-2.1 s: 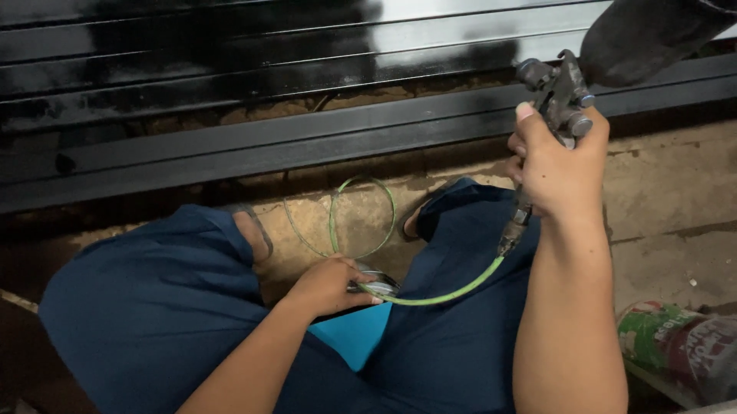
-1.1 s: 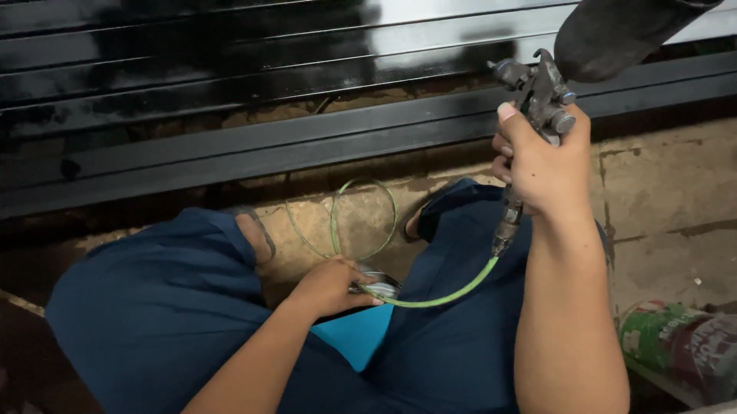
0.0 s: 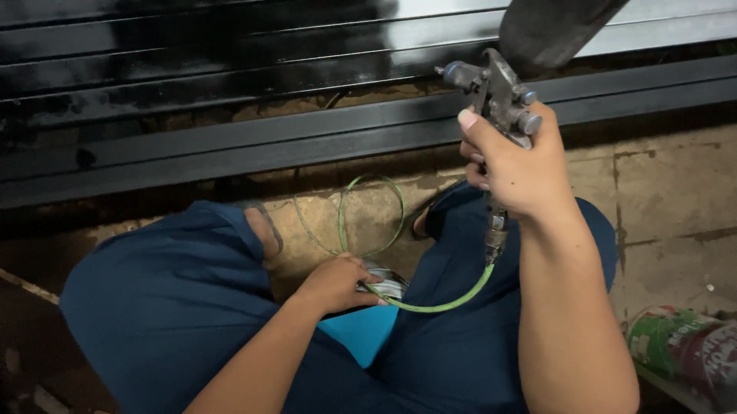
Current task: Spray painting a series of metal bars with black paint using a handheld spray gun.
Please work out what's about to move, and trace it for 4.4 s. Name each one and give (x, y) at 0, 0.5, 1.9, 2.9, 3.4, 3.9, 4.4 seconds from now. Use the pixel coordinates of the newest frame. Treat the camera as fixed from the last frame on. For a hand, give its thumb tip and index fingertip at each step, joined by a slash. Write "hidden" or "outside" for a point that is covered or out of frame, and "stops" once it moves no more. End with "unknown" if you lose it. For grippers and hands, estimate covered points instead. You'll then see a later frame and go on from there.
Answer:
metal spray gun with paint cup: (503, 90) (478, 93) (543, 84) (478, 91) (498, 88) (532, 91) (583, 91)
right hand: (463, 112)/(472, 120) (444, 115)/(450, 137) (506, 104)/(505, 115) (441, 107)/(452, 144) (467, 99)/(463, 130) (500, 106)/(496, 98) (547, 88)/(535, 121)

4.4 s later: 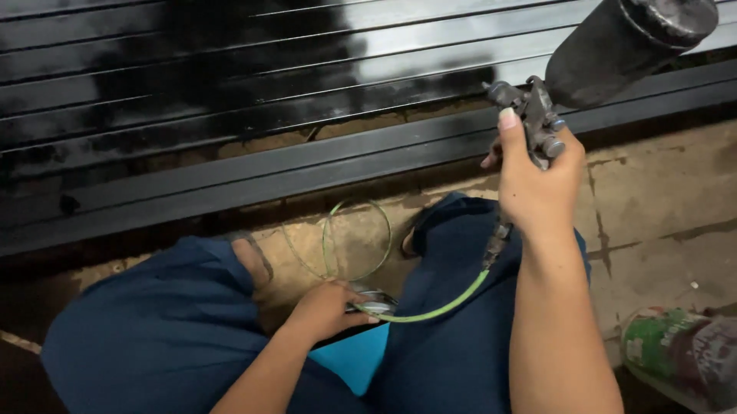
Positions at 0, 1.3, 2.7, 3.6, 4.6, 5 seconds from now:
metal spray gun with paint cup: (539, 114) (478, 127) (564, 124) (561, 123) (521, 98) (470, 121)
green air hose: (378, 316) (374, 322) (382, 321) (385, 323) (384, 323) (384, 330)
left hand: (373, 323)/(365, 303) (373, 327)/(368, 307) (377, 327)/(374, 304) (378, 329)/(376, 304) (383, 331)/(380, 311) (382, 338)/(380, 314)
right hand: (507, 112)/(500, 142) (454, 135)/(458, 184) (535, 132)/(562, 139) (533, 130)/(545, 139) (500, 106)/(520, 61) (448, 133)/(453, 95)

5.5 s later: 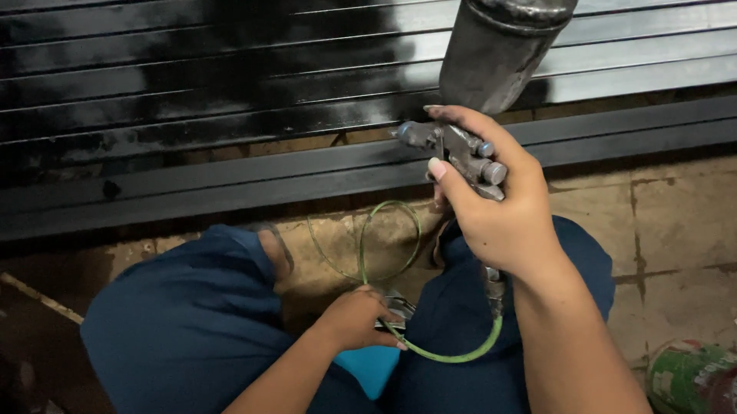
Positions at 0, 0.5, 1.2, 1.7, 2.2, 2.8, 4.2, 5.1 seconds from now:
metal spray gun with paint cup: (461, 145) (569, 105) (625, 85) (621, 88) (618, 87) (621, 89) (541, 94) (539, 90)
green air hose: (402, 340) (404, 330) (413, 322) (414, 321) (415, 322) (414, 320) (411, 330) (412, 330)
left hand: (400, 351)/(400, 323) (404, 337)/(402, 316) (417, 330)/(415, 315) (416, 323)/(411, 314) (416, 324)/(412, 314) (415, 323)/(410, 312) (413, 335)/(407, 325) (415, 336)/(408, 325)
right hand: (437, 160)/(435, 113) (538, 109)/(554, 75) (595, 88)/(611, 58) (595, 88)/(609, 58) (592, 92)/(606, 61) (596, 92)/(612, 60) (517, 101)/(525, 68) (516, 98)/(527, 61)

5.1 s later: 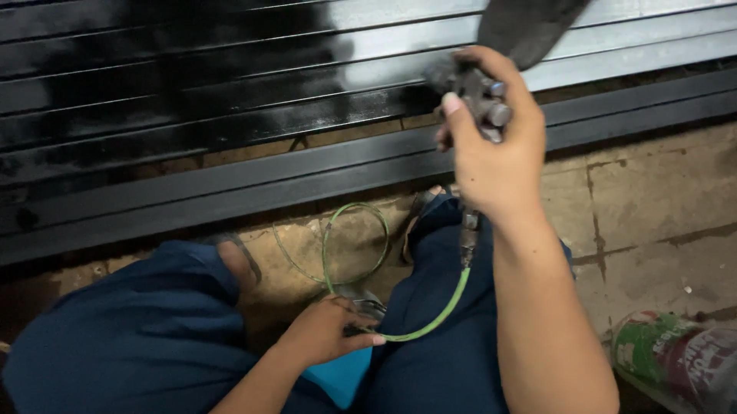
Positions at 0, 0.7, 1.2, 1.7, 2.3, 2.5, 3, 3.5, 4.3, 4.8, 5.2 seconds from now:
metal spray gun with paint cup: (474, 89) (441, 104) (465, 96) (438, 104) (452, 102) (449, 102) (435, 106) (422, 105) (446, 94) (484, 87) (535, 78)
right hand: (454, 97)/(460, 59) (416, 115)/(419, 76) (438, 104)/(445, 70) (417, 112)/(419, 79) (432, 110)/(435, 72) (429, 110)/(432, 76) (412, 116)/(418, 77) (401, 115)/(403, 77) (427, 104)/(426, 66) (460, 85)/(466, 54) (513, 76)/(521, 42)

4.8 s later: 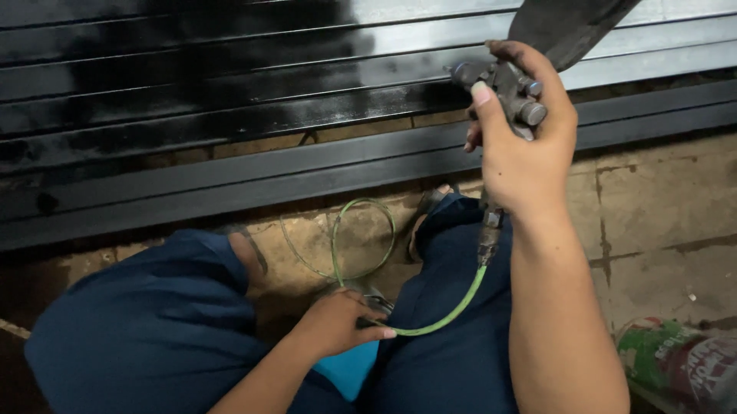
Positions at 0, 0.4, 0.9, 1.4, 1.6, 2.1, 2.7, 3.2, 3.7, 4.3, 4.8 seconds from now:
metal spray gun with paint cup: (508, 84) (559, 77) (577, 78) (541, 81) (522, 80) (479, 83) (443, 81) (449, 83) (452, 82) (517, 76) (579, 70)
left hand: (391, 335)/(383, 324) (394, 330)/(386, 316) (393, 331)/(388, 313) (389, 334)/(387, 315) (388, 336)/(387, 316) (385, 338)/(383, 318) (384, 340)/(382, 320) (384, 339)/(381, 320) (383, 339)/(381, 320) (387, 335)/(384, 318) (388, 328)/(386, 303)
right hand: (484, 82)/(491, 51) (536, 74)/(547, 40) (555, 75)/(565, 42) (517, 77)/(525, 44) (500, 78)/(505, 44) (454, 83)/(456, 47) (420, 88)/(420, 48) (427, 90)/(428, 50) (430, 88)/(429, 47) (498, 79)/(501, 42) (558, 68)/(568, 36)

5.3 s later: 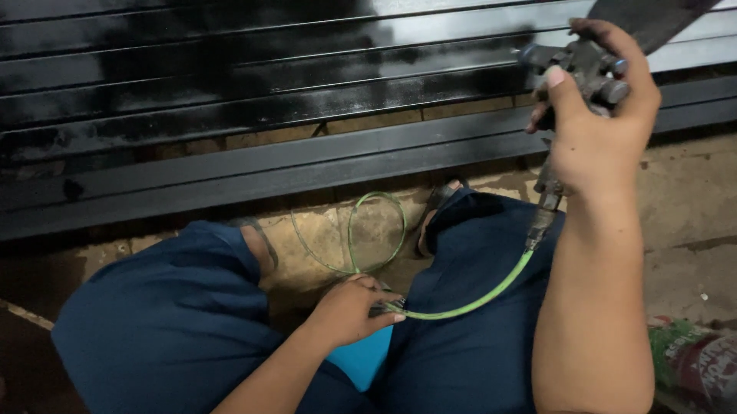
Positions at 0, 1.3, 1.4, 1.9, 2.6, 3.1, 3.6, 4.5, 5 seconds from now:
metal spray gun with paint cup: (585, 66) (535, 66) (545, 66) (549, 65) (495, 81) (499, 83) (513, 82) (528, 85) (537, 85)
right hand: (559, 67)/(573, 32) (531, 56)/(522, 36) (557, 51)/(544, 33) (569, 51)/(540, 33) (473, 78)/(471, 50) (480, 81)/(478, 51) (492, 81)/(494, 51) (507, 83)/(509, 50) (519, 83)/(519, 52)

